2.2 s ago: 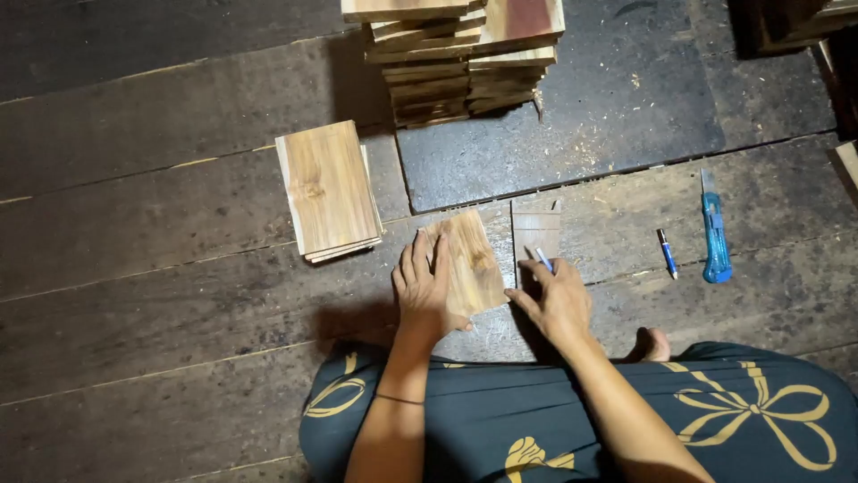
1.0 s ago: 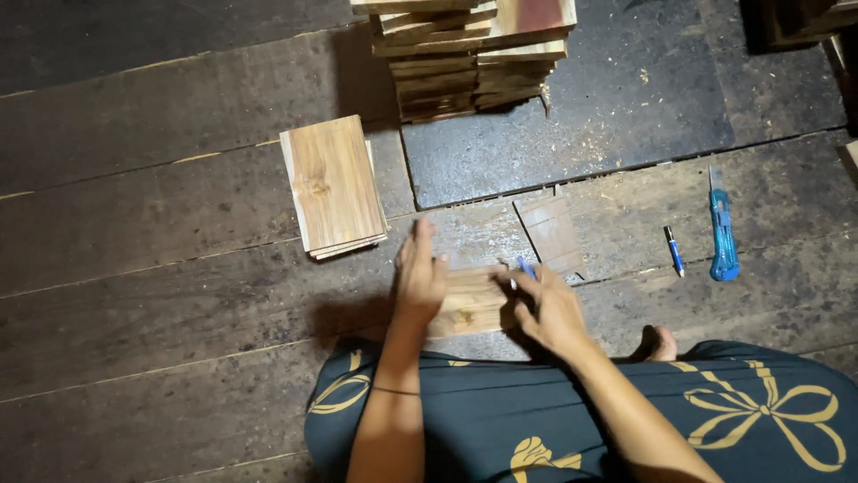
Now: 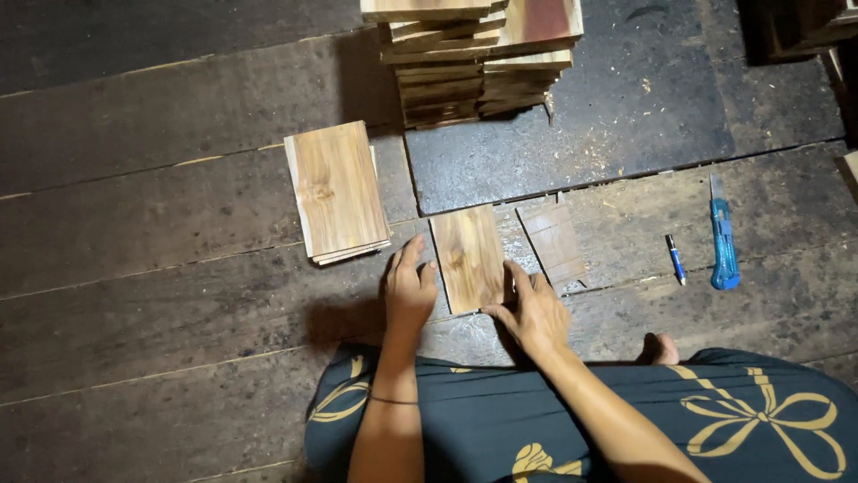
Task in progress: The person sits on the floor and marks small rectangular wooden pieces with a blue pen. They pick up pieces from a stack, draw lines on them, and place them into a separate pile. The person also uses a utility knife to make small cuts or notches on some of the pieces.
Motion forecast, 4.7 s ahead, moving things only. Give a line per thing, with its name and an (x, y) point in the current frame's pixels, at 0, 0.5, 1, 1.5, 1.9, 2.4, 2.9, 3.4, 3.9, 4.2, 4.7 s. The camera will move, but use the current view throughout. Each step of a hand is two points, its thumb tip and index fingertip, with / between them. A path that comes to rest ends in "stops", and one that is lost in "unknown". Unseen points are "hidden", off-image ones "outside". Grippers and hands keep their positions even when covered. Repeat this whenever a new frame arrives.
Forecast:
thin brown notched template: (552, 244) (553, 241) (517, 257) (474, 258) (470, 256) (472, 262) (474, 260) (472, 255) stops
blue pen: (572, 260) (602, 249) (564, 259) (514, 271) (508, 271) (519, 291) (507, 295) (511, 235) (495, 217) (491, 209) (491, 208)
left hand: (432, 265)/(422, 239) (463, 323)/(439, 232) (464, 321)/(435, 237) (468, 303)/(441, 239) (467, 307)/(442, 240) (464, 281)/(455, 246) (505, 291)/(508, 286) (485, 299)/(472, 252) (481, 301)/(470, 252) (482, 296)/(468, 253) (479, 291)/(464, 252)
right hand: (488, 310)/(508, 261) (543, 284)/(588, 237) (511, 295)/(548, 259) (488, 303)/(502, 272) (485, 298)/(494, 270) (514, 300)/(523, 268) (507, 304)/(493, 294) (519, 245)/(517, 240) (501, 229)/(499, 223) (500, 228)/(494, 218) (510, 341)/(511, 340)

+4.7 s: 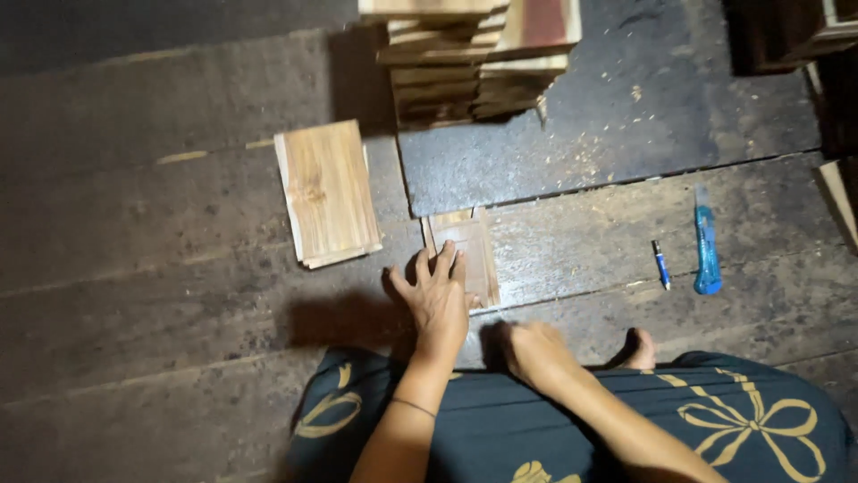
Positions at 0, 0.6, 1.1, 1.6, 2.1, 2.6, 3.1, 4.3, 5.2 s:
blue pen: (485, 213) (486, 211) (508, 318) (396, 181) (344, 223) (414, 283) (487, 312) hidden (433, 252)
small stack of wooden boards: (327, 193) (327, 193) (327, 193) (327, 193) (301, 247) (247, 288) stops
left hand: (473, 296)/(459, 257) (476, 298)/(461, 257) (480, 303)/(462, 261) (249, 238)/(267, 223) (249, 252)/(269, 250) (233, 277)/(228, 257) (466, 252)/(455, 198) (462, 257)/(434, 151) (466, 252)/(437, 143)
right hand: (503, 347)/(503, 345) (491, 225)/(490, 226) (513, 328)/(510, 315) (402, 187)/(402, 190) (349, 233)/(350, 238) (423, 294)/(419, 290) (499, 330)/(493, 310) (424, 268)/(426, 271) (426, 275)/(427, 271)

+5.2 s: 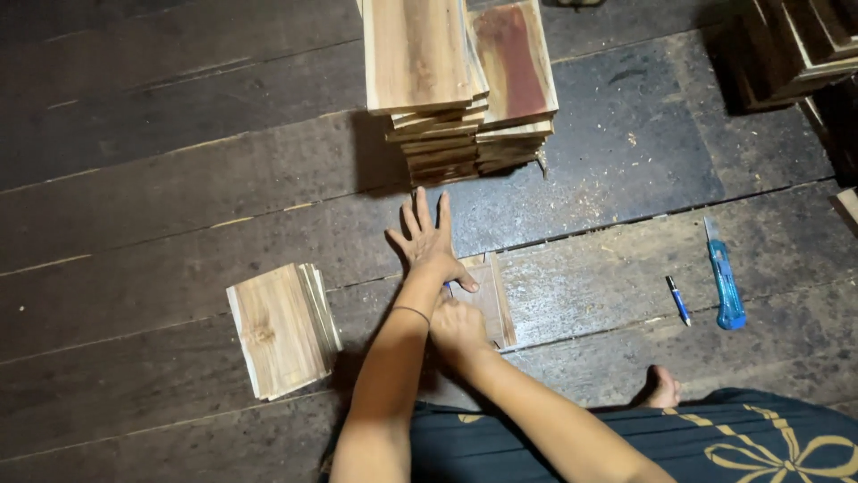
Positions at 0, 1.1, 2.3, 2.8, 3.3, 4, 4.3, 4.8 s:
blue pen: (448, 290) (473, 266) hidden hidden (497, 357) (477, 346) (479, 366) (483, 344)
left hand: (474, 289)/(442, 191) (484, 335)/(474, 292) (476, 335)/(475, 296) (470, 333)/(474, 318) (459, 337)/(470, 290) (459, 332)/(470, 290) (455, 325)/(472, 292) (465, 332)/(474, 294)
right hand: (442, 311)/(443, 308) (484, 273)/(480, 266) (484, 260)/(479, 252) (470, 269)/(474, 275) (517, 378)/(508, 356) (486, 368)/(485, 349) (485, 382)/(491, 378) (500, 369)/(488, 348)

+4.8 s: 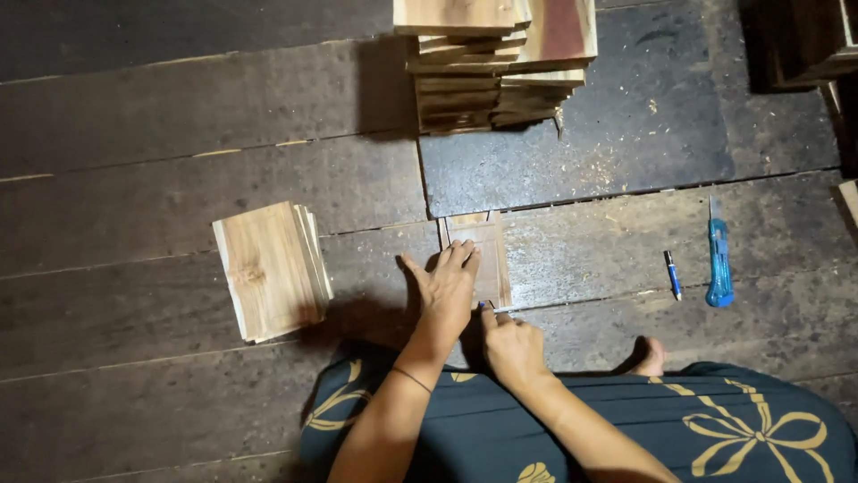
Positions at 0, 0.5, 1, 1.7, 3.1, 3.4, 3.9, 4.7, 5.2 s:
light wooden board with a knot: (476, 262) (476, 262) (476, 262) (481, 266) (265, 275) stops
thin brown notched template: (477, 263) (476, 262) (478, 265) (551, 263) (557, 266) stops
blue pen: (481, 307) (491, 311) (516, 290) (592, 262) (619, 9) outside outside hidden hidden
wooden board with a reddish streak: (558, 28) (558, 28) (558, 28) (558, 28) (558, 28) outside outside (597, 234) (521, 278)
left hand: (466, 293)/(479, 256) (482, 297)/(480, 255) (471, 293)/(462, 246) (523, 296)/(465, 246) (451, 295)/(441, 269) (454, 289)/(446, 266) (452, 285)/(446, 263) (449, 284)/(440, 263) (435, 276)/(423, 251)
right hand: (496, 332)/(486, 311) (502, 340)/(500, 316) (523, 330)/(507, 298) (534, 293)/(575, 260) (504, 80)/(595, 6) (508, 69)/outside (524, 56)/outside (671, 273)/(594, 245) (598, 299)/(527, 281)

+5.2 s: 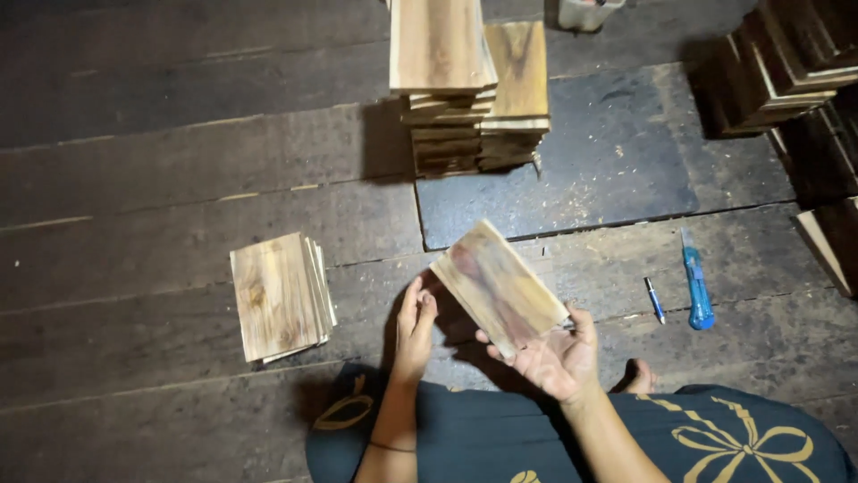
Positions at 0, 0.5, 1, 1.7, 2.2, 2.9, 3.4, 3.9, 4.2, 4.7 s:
blue pen: hidden hidden hidden (507, 318) (523, 310) (535, 298) (512, 266) (538, 306) (552, 329) (557, 279)
wooden board with a reddish streak: (499, 288) (478, 319) (486, 316) (474, 314) (475, 311) (473, 312) (487, 328) (476, 318) (481, 315) (511, 316)
left hand: (427, 297)/(417, 278) (431, 298)/(432, 288) (425, 293)/(438, 278) (457, 319)/(446, 293) (450, 321)/(441, 292) (450, 316)/(442, 289) (467, 320)/(468, 289) (457, 314)/(444, 281) (467, 317)/(447, 293) (482, 331)/(492, 348)
right hand: (569, 307)/(508, 296) (534, 336)/(485, 324) (542, 333)/(491, 323) (473, 369)/(496, 321) (503, 349)/(509, 320) (517, 328)/(520, 302) (503, 301)/(502, 284) (515, 357)/(514, 354) (535, 352)/(539, 336) (537, 307)/(537, 295)

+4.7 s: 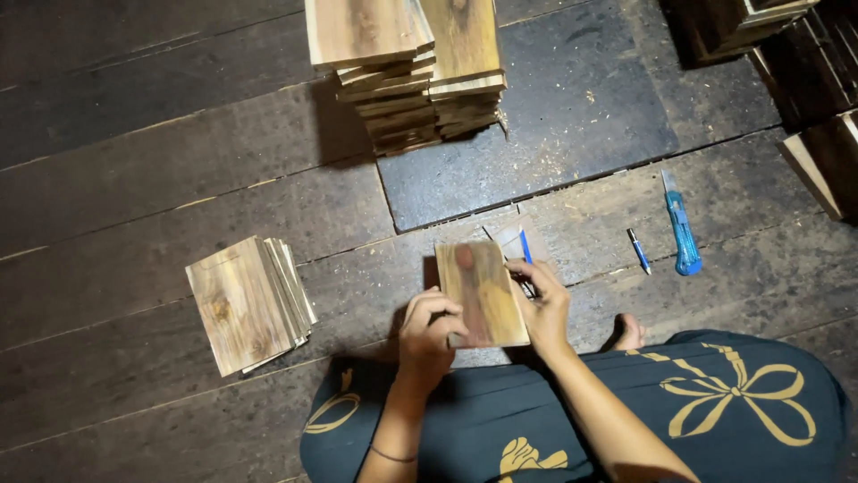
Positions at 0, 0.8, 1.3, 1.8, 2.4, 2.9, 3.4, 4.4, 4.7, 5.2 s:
thin brown notched template: (521, 248) (521, 248) (521, 248) (521, 248) (514, 254) (448, 269) stops
blue pen: (526, 248) (526, 255) (516, 271) (501, 269) (561, 249) (495, 264) (487, 266) (496, 266) (490, 273) (487, 262)
wooden board with a reddish streak: (481, 294) (478, 301) (461, 281) (451, 269) stops
left hand: (451, 315)/(462, 331) (453, 309)/(443, 312) (430, 275)/(414, 251) (462, 332)/(434, 267) (456, 325)/(429, 264) (441, 305)/(430, 266) (460, 318)/(435, 265) (446, 320)/(432, 265) (460, 319)/(437, 269) (465, 305)/(444, 266)
right hand: (508, 280)/(507, 268) (507, 286)/(506, 274) (488, 321)/(501, 285) (473, 315)/(486, 280) (508, 294)/(544, 255) (458, 306)/(481, 272) (473, 304)/(471, 276) (478, 309)/(481, 274) (497, 293)/(489, 279) (496, 273)/(489, 264)

